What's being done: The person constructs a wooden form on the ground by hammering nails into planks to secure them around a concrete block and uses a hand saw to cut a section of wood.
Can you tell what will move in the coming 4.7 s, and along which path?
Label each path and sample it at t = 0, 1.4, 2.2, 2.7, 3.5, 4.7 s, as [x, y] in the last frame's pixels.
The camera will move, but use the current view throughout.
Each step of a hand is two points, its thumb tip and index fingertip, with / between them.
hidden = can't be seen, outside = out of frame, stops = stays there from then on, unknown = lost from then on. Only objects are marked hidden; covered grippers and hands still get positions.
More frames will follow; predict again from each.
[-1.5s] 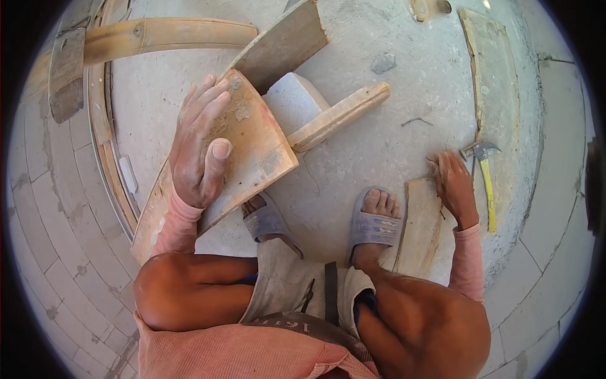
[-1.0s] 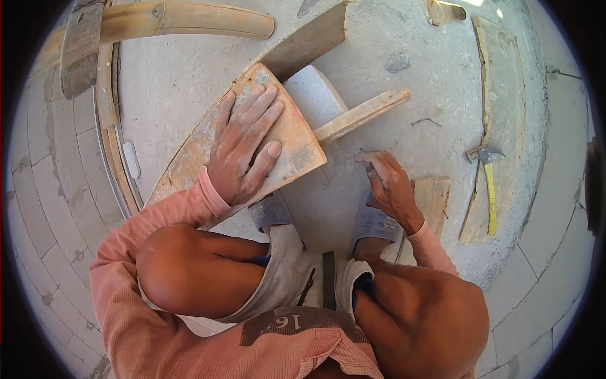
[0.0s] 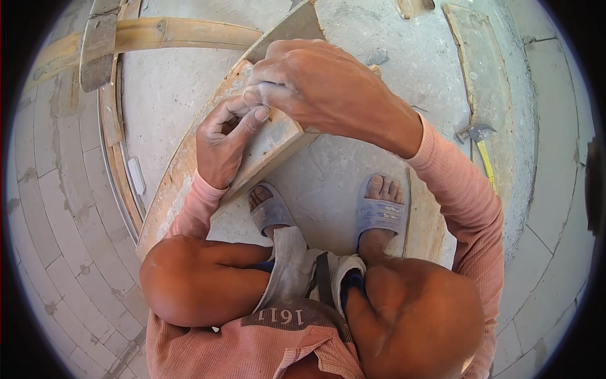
yellow-handled claw hammer: [485, 156] [492, 92] [339, 91] [391, 48] [429, 50] [402, 42]
wide cement-stained plank: [201, 161] [201, 161] [201, 161] [201, 161] [201, 161] [222, 175]
left hand: [262, 114]/[258, 99] [268, 122]/[266, 115] [279, 127]/[276, 116] [279, 127]/[276, 114] [239, 176]/[222, 122] [263, 225]/[274, 185]
right hand: [263, 93]/[271, 81] [487, 124]/[485, 121] [390, 130]/[390, 105] [393, 136]/[392, 88] [423, 81]/[434, 96] [386, 64]/[378, 77]

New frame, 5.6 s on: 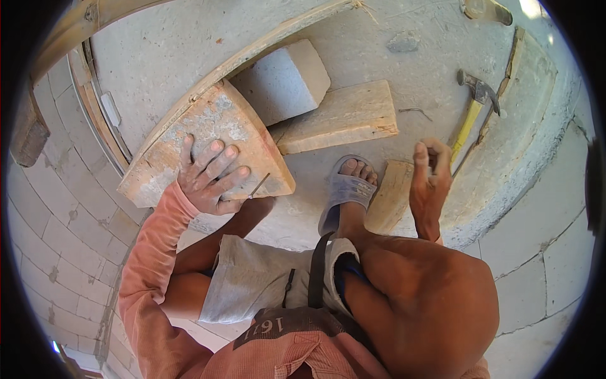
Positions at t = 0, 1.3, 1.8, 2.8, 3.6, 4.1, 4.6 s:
wide cement-stained plank: [204, 142] [195, 126] [185, 121] [192, 132] [198, 105] [185, 95] [151, 138]
thick pale wooden plank: [322, 123] [298, 94] [295, 87] [289, 90] [228, 96] stops
left hand: [241, 197]/[248, 169] [156, 97]/[155, 97] [212, 19]/[225, 39] [225, 104]/[186, 63] [206, 68]/[199, 37] [211, 90]/[202, 51] [144, 201]/[119, 182]
right hand: [417, 145]/[424, 141] [259, 134]/[274, 106] [275, 115]/[286, 103] [267, 120]/[271, 97] [302, 137]/[328, 99] [354, 212]/[354, 185] unknown

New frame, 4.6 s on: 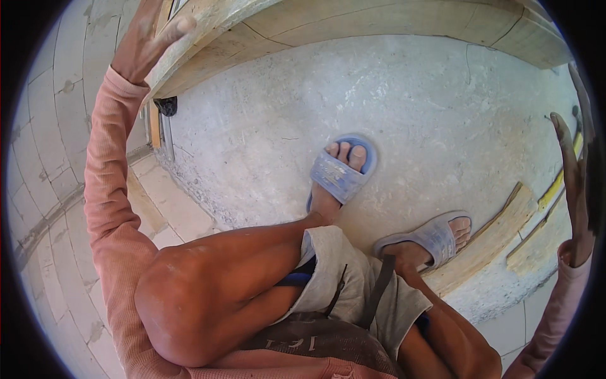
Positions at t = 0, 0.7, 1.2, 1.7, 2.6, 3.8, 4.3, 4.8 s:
wide cement-stained plank: [223, 14] outside outside outside outside outside outside outside
thick pale wooden plank: [350, 21] [360, 16] [373, 12] [373, 12] [388, 14] [364, 6] [350, 1] outside
left hand: [183, 13]/outside [198, 48]/[187, 23] [195, 48]/[188, 21] [195, 48]/[188, 22] [233, 29]/outside [263, 3]/outside outside unknown

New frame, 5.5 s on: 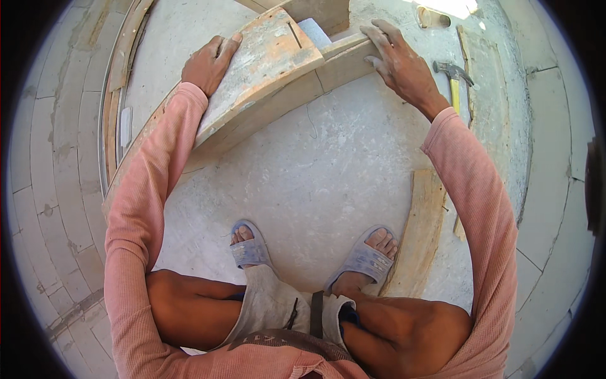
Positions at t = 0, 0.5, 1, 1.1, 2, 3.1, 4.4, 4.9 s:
wide cement-stained plank: [232, 85] [226, 98] [216, 93] [207, 102] [164, 136] [222, 85] [208, 107] [212, 109]
thick pale wooden plank: [279, 102] [287, 104] [266, 109] [260, 109] [187, 168] [265, 104] [281, 95] [316, 71]
left hand: [238, 39]/[224, 50] [235, 44]/[224, 34] [234, 37]/[227, 31] [234, 36]/[228, 30] [265, 24]/[258, 14] [236, 34]/[236, 22] [243, 44]/[232, 65] [263, 49]/[250, 64]
right hand: [376, 58]/[366, 28] [374, 61]/[369, 29] [370, 55]/[361, 21] [369, 50]/[358, 16] [354, 62]/[332, 13] [467, 132]/[478, 141] [299, 86]/[310, 82] [324, 83]/[313, 86]

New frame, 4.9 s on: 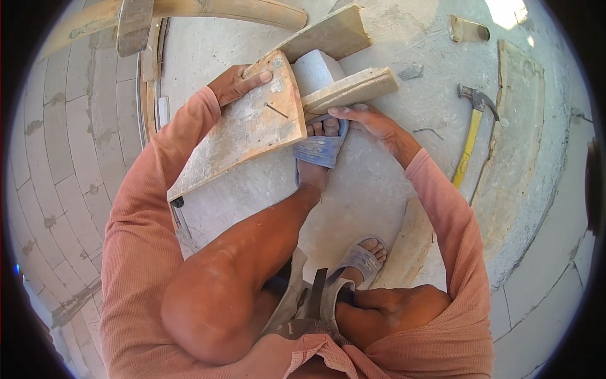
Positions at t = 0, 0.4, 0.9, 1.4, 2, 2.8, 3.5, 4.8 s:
wide cement-stained plank: [232, 133] [242, 140] [249, 141] [251, 145] [248, 146] [224, 147] [232, 142] [221, 144]
thick pale wooden plank: [327, 98] [335, 101] [382, 83] [380, 80] [327, 91] stops
straight steel nail: [276, 111] [276, 111] [276, 111] [276, 111] [276, 111] [281, 104] [284, 98] [280, 92]
left hand: [272, 76]/[268, 78] [274, 83]/[273, 79] [278, 80]/[275, 81] [278, 87]/[274, 83] [283, 89]/[279, 81] [301, 73]/[284, 73] [281, 64]/[267, 66] [286, 104]/[283, 102]
right hand: [333, 112]/[329, 103] [366, 122]/[378, 110] [330, 113]/[321, 103] [329, 116]/[317, 99] [453, 94]/[468, 72] [317, 212]/[297, 205] [293, 97]/[290, 83] [464, 146]/[482, 150]

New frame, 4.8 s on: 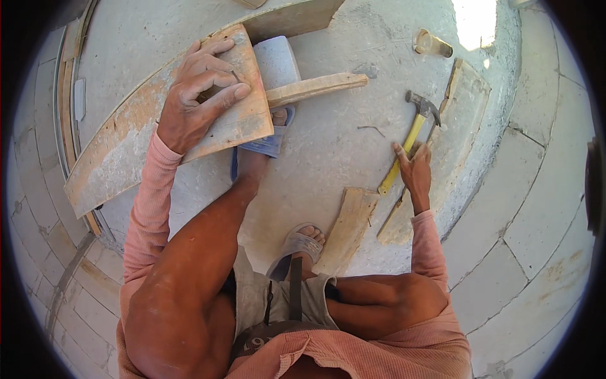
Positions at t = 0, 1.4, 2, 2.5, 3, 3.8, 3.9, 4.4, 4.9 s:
yellow-handled claw hammer: [412, 135] [338, 85] [399, 20] [359, 40] [406, 44] [406, 140] [402, 142] [393, 139] [393, 139]
straight steel nail: [236, 77] hidden [260, 93] hidden hidden hidden hidden hidden hidden
left hand: [244, 93]/[239, 90] [254, 94]/[245, 86] [238, 68]/[212, 32] [231, 77]/[206, 42] [237, 80]/[216, 48] [244, 78]/[221, 45] [248, 77]/[224, 45] [251, 77]/[224, 43] [241, 76]/[220, 46]
right hand: [402, 141]/[416, 145] [370, 148]/[369, 102] [383, 70]/[391, 93] [323, 56]/[334, 69] [373, 53]/[378, 69] [410, 137]/[388, 145] [396, 140]/[385, 151] [274, 131]/[266, 108] outside

